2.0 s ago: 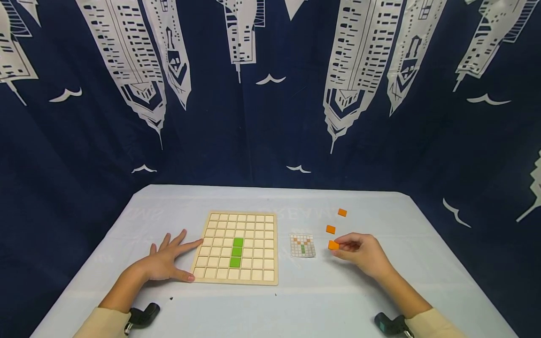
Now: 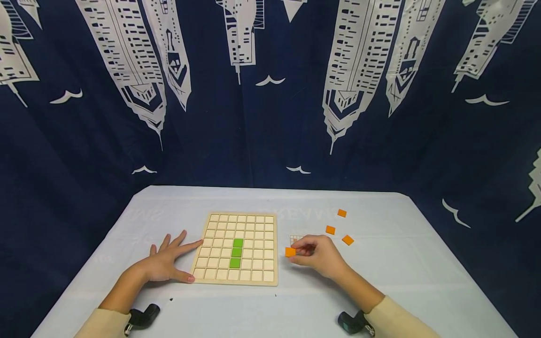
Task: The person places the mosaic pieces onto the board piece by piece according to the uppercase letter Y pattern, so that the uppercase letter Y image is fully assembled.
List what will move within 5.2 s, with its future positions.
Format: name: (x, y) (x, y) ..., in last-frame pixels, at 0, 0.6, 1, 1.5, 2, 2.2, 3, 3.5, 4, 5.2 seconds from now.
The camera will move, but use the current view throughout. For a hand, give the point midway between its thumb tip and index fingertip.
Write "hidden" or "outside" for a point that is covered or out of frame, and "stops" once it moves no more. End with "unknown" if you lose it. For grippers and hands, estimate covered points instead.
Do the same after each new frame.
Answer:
orange square mosaic tile: (291, 252) (283, 249) (278, 246) (269, 242) (258, 240) (254, 240) (241, 227) (235, 224) (228, 222) (223, 223)
right hand: (297, 255) (289, 253) (283, 249) (275, 246) (264, 243) (260, 243) (247, 229) (240, 227) (233, 224) (228, 224)

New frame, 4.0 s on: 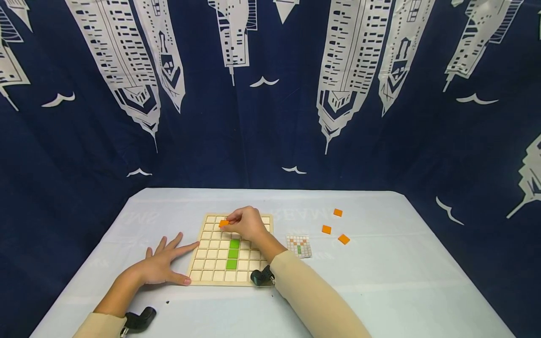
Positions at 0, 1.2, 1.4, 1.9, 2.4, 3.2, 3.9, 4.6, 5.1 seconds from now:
right hand: (229, 225) (224, 226) (224, 226) (223, 228) (223, 228) (232, 223) (252, 222) (277, 224) (296, 227)

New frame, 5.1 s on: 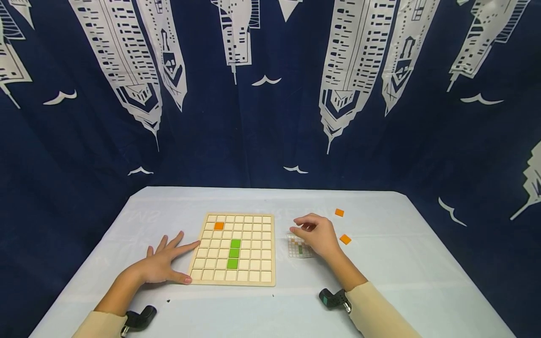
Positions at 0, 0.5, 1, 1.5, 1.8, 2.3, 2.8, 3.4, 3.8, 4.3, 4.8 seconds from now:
right hand: (298, 226) (316, 230) (331, 232) (341, 235) (344, 238) (348, 240) (350, 242) stops

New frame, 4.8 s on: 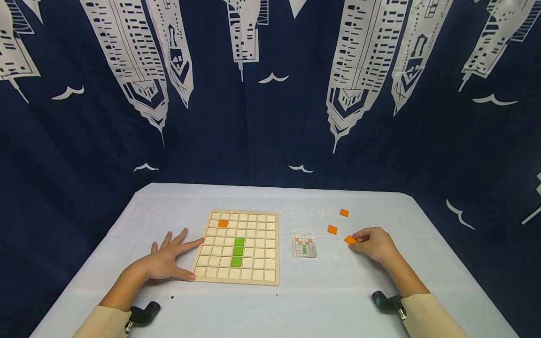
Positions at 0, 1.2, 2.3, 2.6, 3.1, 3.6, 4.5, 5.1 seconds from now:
orange square mosaic tile: (350, 240) (349, 240) (342, 240) (337, 242) (328, 242) (314, 243) (296, 243) (286, 243)
right hand: (358, 244) (356, 243) (348, 244) (344, 245) (334, 246) (321, 247) (303, 247) (293, 246)

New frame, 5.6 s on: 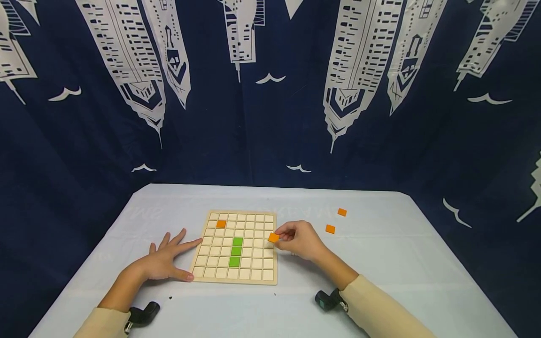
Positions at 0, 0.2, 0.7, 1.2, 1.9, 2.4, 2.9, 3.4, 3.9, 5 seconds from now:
orange square mosaic tile: (274, 238) (269, 236) (256, 234) (245, 230) (235, 228) (232, 229) (230, 229) stops
right hand: (282, 241) (277, 240) (264, 237) (253, 233) (242, 231) (239, 231) (237, 231) (237, 232) (237, 233) (242, 229)

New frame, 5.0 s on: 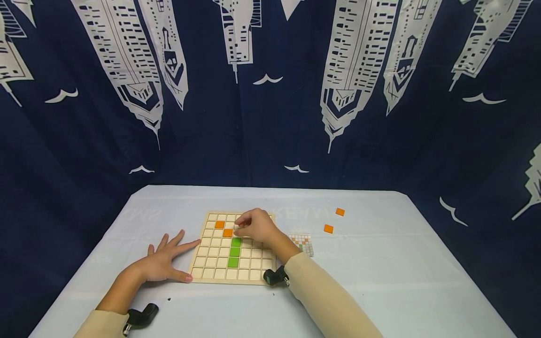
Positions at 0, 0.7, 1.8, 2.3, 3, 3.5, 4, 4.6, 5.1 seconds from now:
right hand: (240, 230) (262, 224) (318, 224) (330, 224) (334, 229) stops

